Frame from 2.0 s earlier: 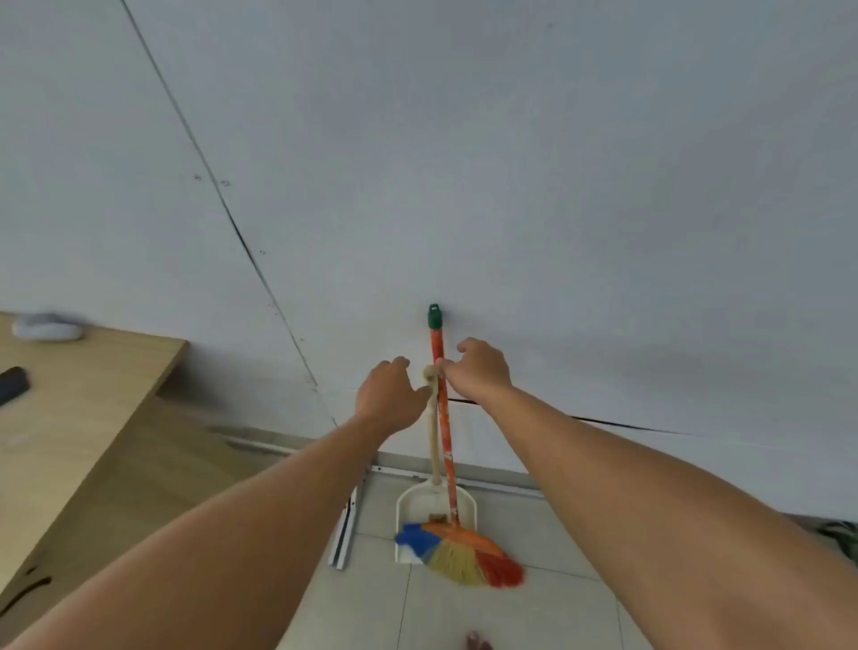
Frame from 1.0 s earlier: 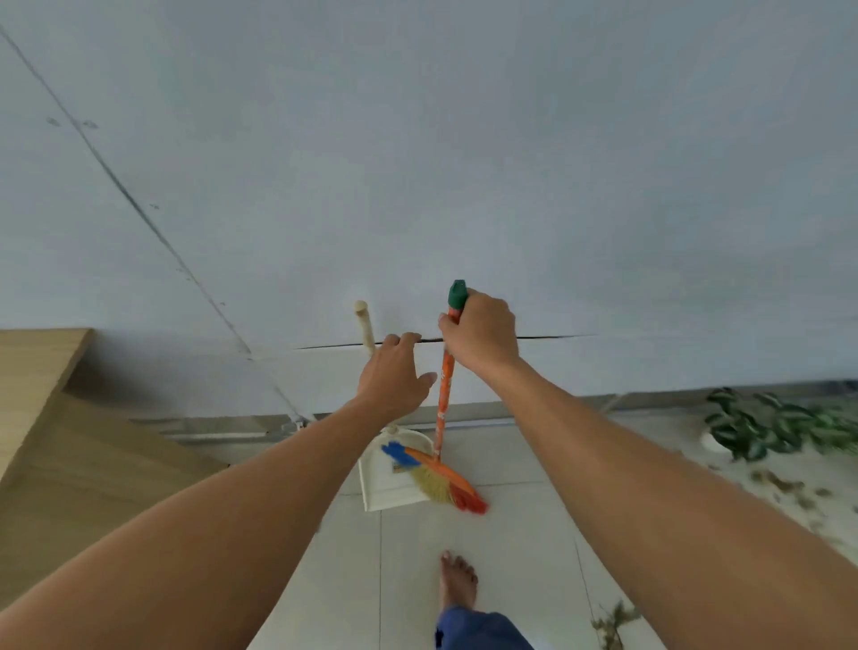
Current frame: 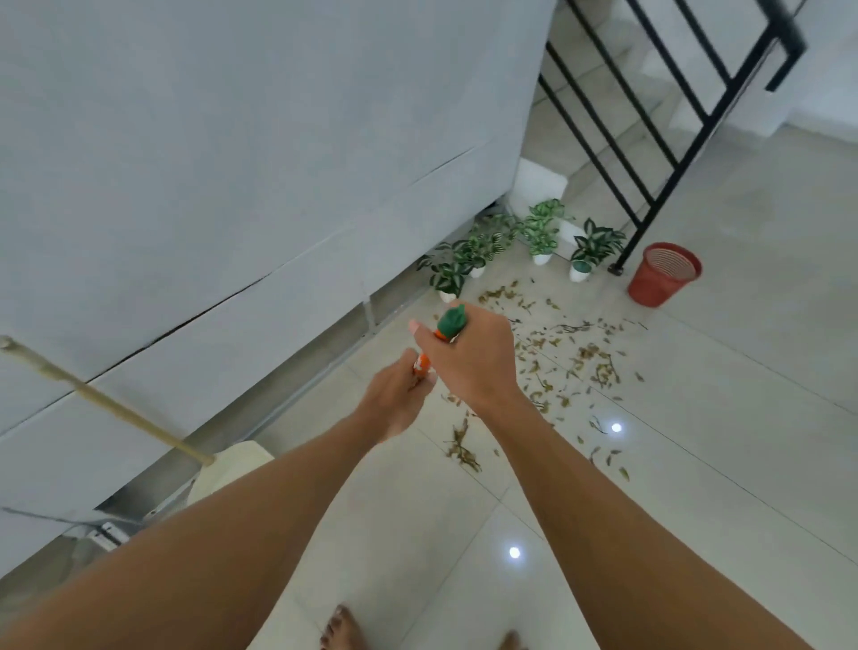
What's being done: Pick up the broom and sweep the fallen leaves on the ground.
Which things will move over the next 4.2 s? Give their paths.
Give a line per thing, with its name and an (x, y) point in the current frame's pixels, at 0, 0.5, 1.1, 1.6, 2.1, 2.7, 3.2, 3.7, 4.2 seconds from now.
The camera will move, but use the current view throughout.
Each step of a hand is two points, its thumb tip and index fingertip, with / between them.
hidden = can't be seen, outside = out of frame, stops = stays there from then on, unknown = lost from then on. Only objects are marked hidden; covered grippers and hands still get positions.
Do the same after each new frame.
orange broom with multicolored bristles: (420, 365) (529, 413) (522, 422) (534, 428) (642, 366) (646, 371) (566, 352) (566, 334) (534, 330)
dry brown leaves and twigs: (550, 369) (550, 369) (550, 369) (550, 369) (578, 336) (626, 318) (686, 282) (624, 269) (591, 264)
left hand: (433, 371)/(431, 374) (564, 398)/(538, 412) (552, 406)/(538, 427) (569, 424)/(561, 426) (671, 350)/(683, 359) (672, 370)/(685, 373) (585, 366)/(595, 368) (603, 335)/(608, 339) (561, 339)/(569, 343)
right hand: (414, 320)/(451, 346) (591, 361)/(609, 375) (599, 372)/(614, 379) (633, 391)/(647, 393) (738, 316)/(766, 318) (756, 330)/(777, 325) (674, 348)/(684, 344) (674, 295)/(688, 301) (618, 310)/(620, 309)

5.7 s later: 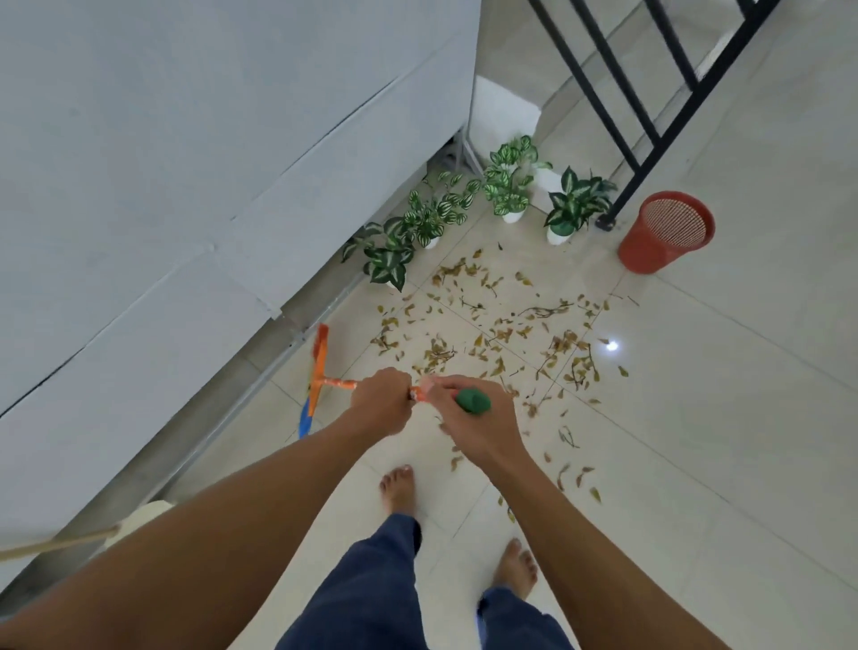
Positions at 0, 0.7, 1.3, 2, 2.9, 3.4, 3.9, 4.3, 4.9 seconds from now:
orange broom with multicolored bristles: (351, 385) (399, 322) (413, 312) (419, 314) (483, 352) (522, 462) (532, 561) outside outside
dry brown leaves and twigs: (496, 342) (477, 298) (492, 300) (498, 315) (530, 331) (548, 377) (548, 377) (563, 436) (619, 487)
left hand: (400, 388)/(401, 398) (433, 346)/(437, 352) (441, 343)/(448, 346) (449, 345)/(454, 344) (499, 368)/(501, 380) (528, 463)/(534, 465) (547, 529)/(534, 519) (629, 640)/(627, 628) outside
right hand: (422, 384)/(419, 383) (467, 317)/(449, 313) (482, 317)/(467, 318) (493, 330)/(487, 325) (580, 357)/(558, 379) (663, 481)/(676, 528) (723, 593)/outside outside outside

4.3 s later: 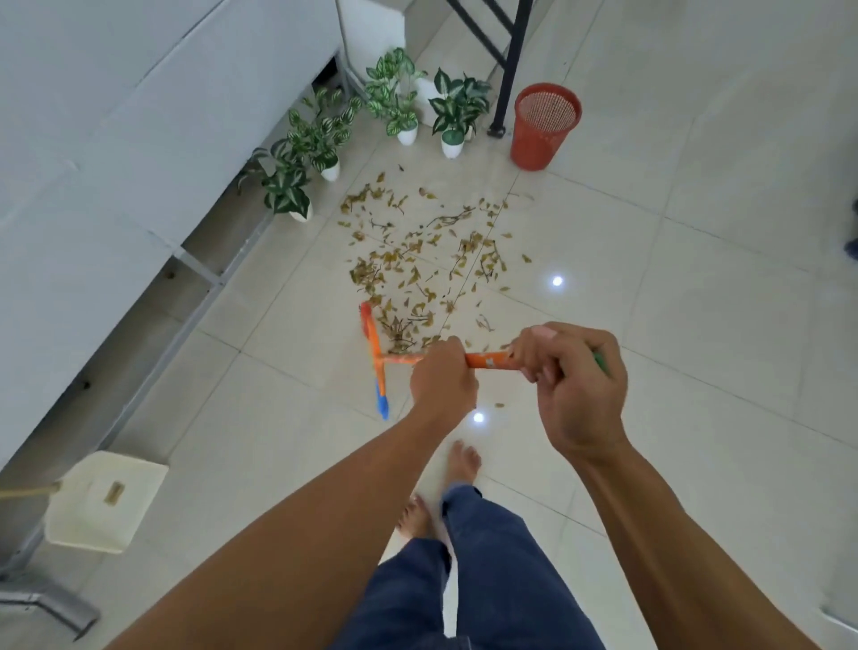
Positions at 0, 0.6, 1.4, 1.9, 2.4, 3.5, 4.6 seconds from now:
orange broom with multicolored bristles: (416, 359) (489, 381) (639, 348) outside (611, 370) (612, 314) (690, 240)
dry brown leaves and twigs: (422, 265) (451, 272) (556, 252) (806, 263) (548, 255) (554, 193) (565, 192)
left hand: (457, 367)/(457, 362) (511, 377)/(510, 377) (616, 331)/(602, 346) unknown
right hand: (534, 342)/(552, 380) (596, 352)/(631, 397) (797, 294)/outside outside (783, 415)/(729, 439) (751, 334)/(718, 370) outside

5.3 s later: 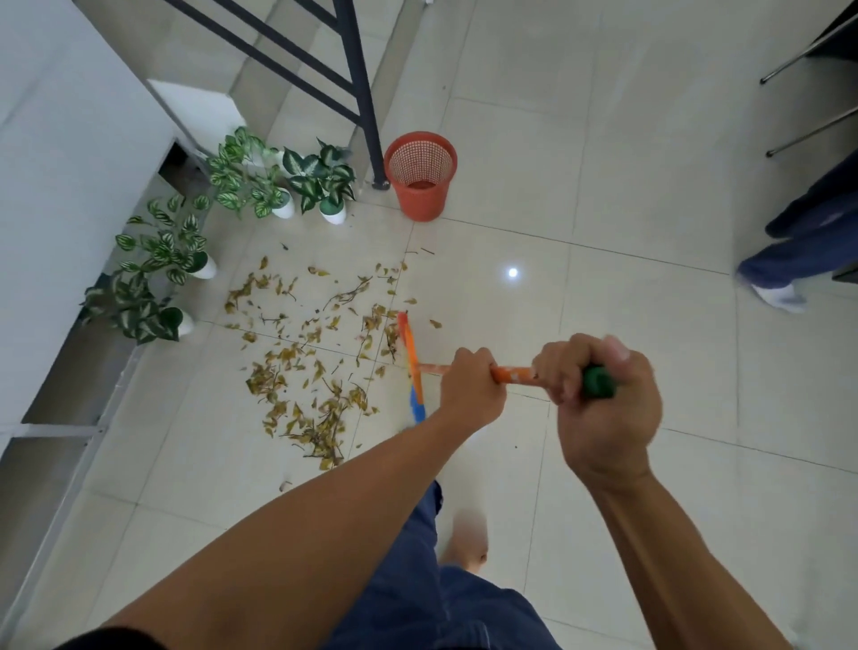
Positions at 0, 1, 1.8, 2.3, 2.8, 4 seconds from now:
orange broom with multicolored bristles: (445, 370) (446, 197) (406, 75) (401, 140) (365, 177) (226, 169)
dry brown leaves and twigs: (315, 355) (305, 300) (305, 300) (305, 300) (300, 304) (250, 307)
left hand: (491, 372)/(489, 373) (484, 235)/(478, 231) unknown
right hand: (591, 338)/(570, 396) (498, 153)/(502, 193) (414, 55)/(440, 90) (430, 14)/(448, 52) (396, 66)/(417, 104) (205, 68)/(245, 104)

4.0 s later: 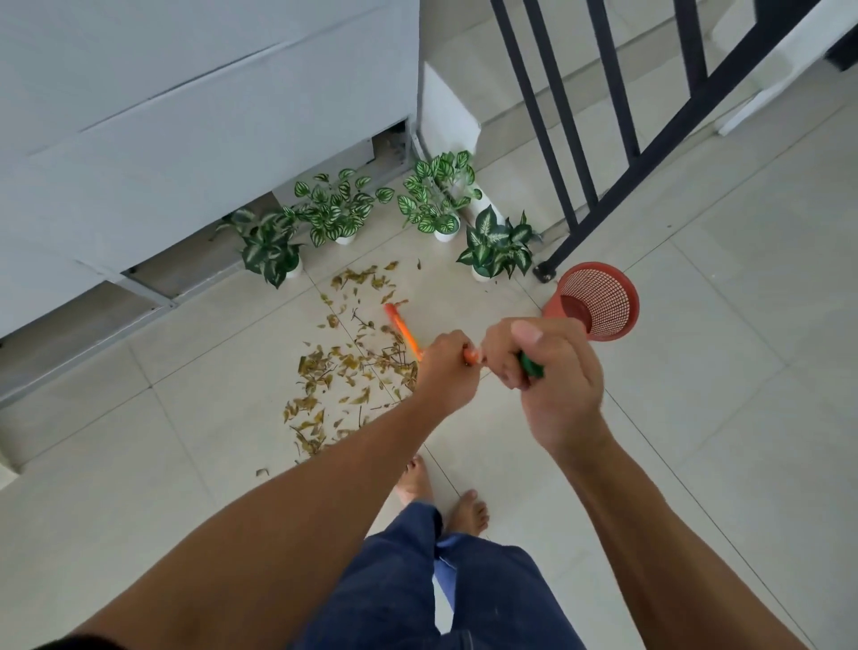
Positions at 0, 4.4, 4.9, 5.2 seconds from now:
orange broom with multicolored bristles: (437, 355) (276, 349) (242, 399) (215, 438)
dry brown leaves and twigs: (351, 369) (328, 410) (339, 422) (345, 429)
right hand: (510, 326)/(518, 383) (297, 350)/(351, 367) unknown

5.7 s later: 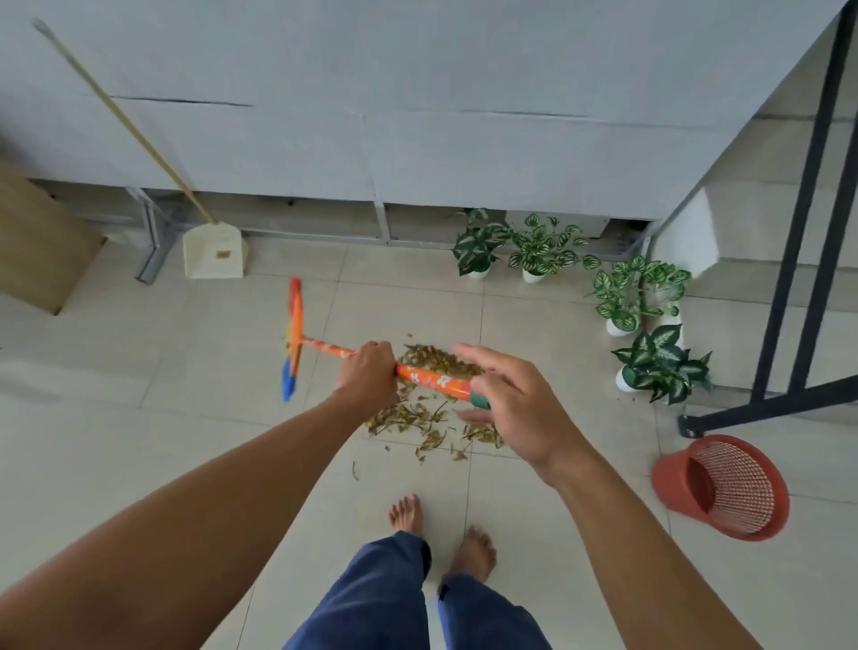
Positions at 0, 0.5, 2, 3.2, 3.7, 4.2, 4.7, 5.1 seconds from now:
orange broom with multicolored bristles: (349, 354) (347, 421) (440, 480) (365, 377) (407, 385) (402, 392) (429, 403) (485, 431)
dry brown leaves and twigs: (426, 399) (426, 399) (426, 399) (440, 379) (448, 388) (455, 391) (469, 397) (473, 404)
left hand: (382, 371)/(385, 364) (380, 442)/(382, 432) (475, 473)/(470, 467) (414, 399)/(415, 400) (441, 420)/(442, 421) (424, 422)/(429, 421) (454, 433)/(453, 431) (503, 468)/(504, 463)
right hand: (474, 376)/(449, 347) (429, 459)/(430, 467) (558, 477)/(553, 478) (451, 402)/(455, 419) (474, 439)/(468, 460) (456, 450)/(455, 460) (502, 465)/(502, 485) (570, 518)/(566, 547)

